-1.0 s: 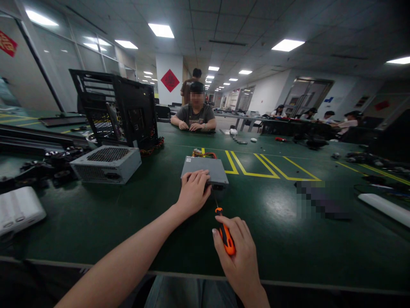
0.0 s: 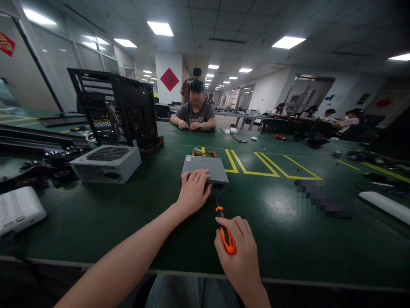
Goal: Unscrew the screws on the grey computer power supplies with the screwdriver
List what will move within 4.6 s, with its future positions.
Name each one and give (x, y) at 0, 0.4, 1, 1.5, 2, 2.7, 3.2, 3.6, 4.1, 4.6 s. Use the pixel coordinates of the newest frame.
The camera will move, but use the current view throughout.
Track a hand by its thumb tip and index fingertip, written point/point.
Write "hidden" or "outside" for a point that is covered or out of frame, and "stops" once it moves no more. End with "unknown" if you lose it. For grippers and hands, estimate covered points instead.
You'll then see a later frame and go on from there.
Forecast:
right hand: (222, 231)/(217, 221) (221, 229)/(222, 213) (220, 229)/(219, 216) (218, 231)/(214, 219) (221, 230)/(217, 223) (223, 230)/(218, 221) (221, 230)/(217, 220) (220, 229)/(222, 214) (219, 228)/(220, 215) (218, 225)/(216, 220)

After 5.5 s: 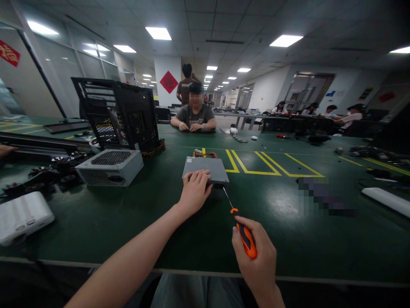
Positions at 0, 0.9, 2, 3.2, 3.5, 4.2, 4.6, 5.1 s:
left hand: (210, 185)/(211, 179) (210, 185)/(211, 179) (210, 185)/(211, 179) (210, 185)/(212, 179) (211, 185)/(212, 179) (217, 188)/(221, 178) (223, 188)/(222, 180) (220, 189)/(221, 178)

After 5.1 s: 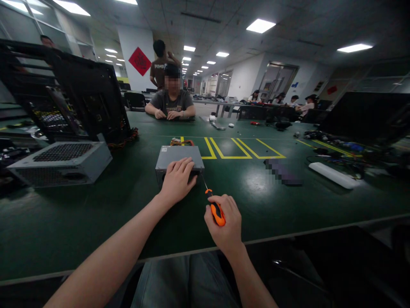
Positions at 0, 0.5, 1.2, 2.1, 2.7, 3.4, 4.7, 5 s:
orange and black screwdriver: (213, 203) (215, 203) (214, 203) (212, 204) (215, 203) (215, 203) (219, 201) (220, 200)
left hand: (195, 176)/(196, 165) (188, 173)/(189, 162) (193, 174)/(195, 164) (198, 173)/(195, 165) (197, 174)/(195, 165) (193, 174)/(194, 165) (170, 162)/(162, 151) (172, 162)/(167, 153)
right hand: (211, 208)/(209, 203) (213, 207)/(214, 198) (211, 208)/(211, 200) (209, 209)/(208, 202) (212, 207)/(212, 200) (212, 208)/(212, 199) (217, 208)/(222, 199) (219, 208)/(226, 199)

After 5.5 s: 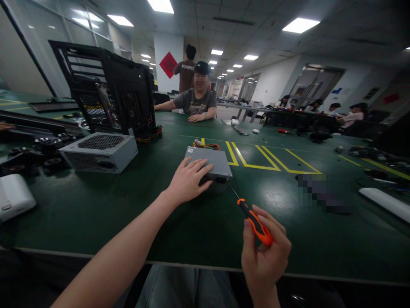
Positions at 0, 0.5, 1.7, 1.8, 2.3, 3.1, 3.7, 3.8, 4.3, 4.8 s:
orange and black screwdriver: (250, 216) (253, 214) (245, 209) stops
right hand: (245, 224)/(258, 216) (247, 222)/(261, 215) (243, 215)/(246, 209) (242, 214)/(244, 209) (238, 215)/(238, 209) (239, 214)/(238, 207) (240, 214)/(239, 206) stops

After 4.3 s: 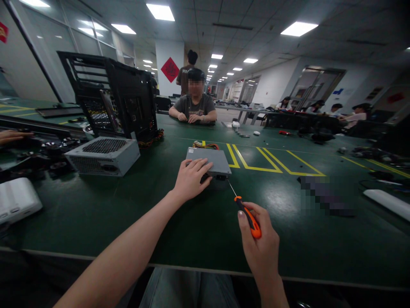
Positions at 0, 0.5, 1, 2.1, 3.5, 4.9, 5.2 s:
orange and black screwdriver: (245, 212) (244, 212) (252, 204) (249, 206) (243, 212) (246, 210) (246, 210)
right hand: (242, 214)/(244, 207) (240, 216)/(241, 207) (250, 214)/(260, 201) (244, 211)/(247, 206) (240, 216)/(236, 212) (240, 213)/(240, 208) (241, 213)/(241, 208)

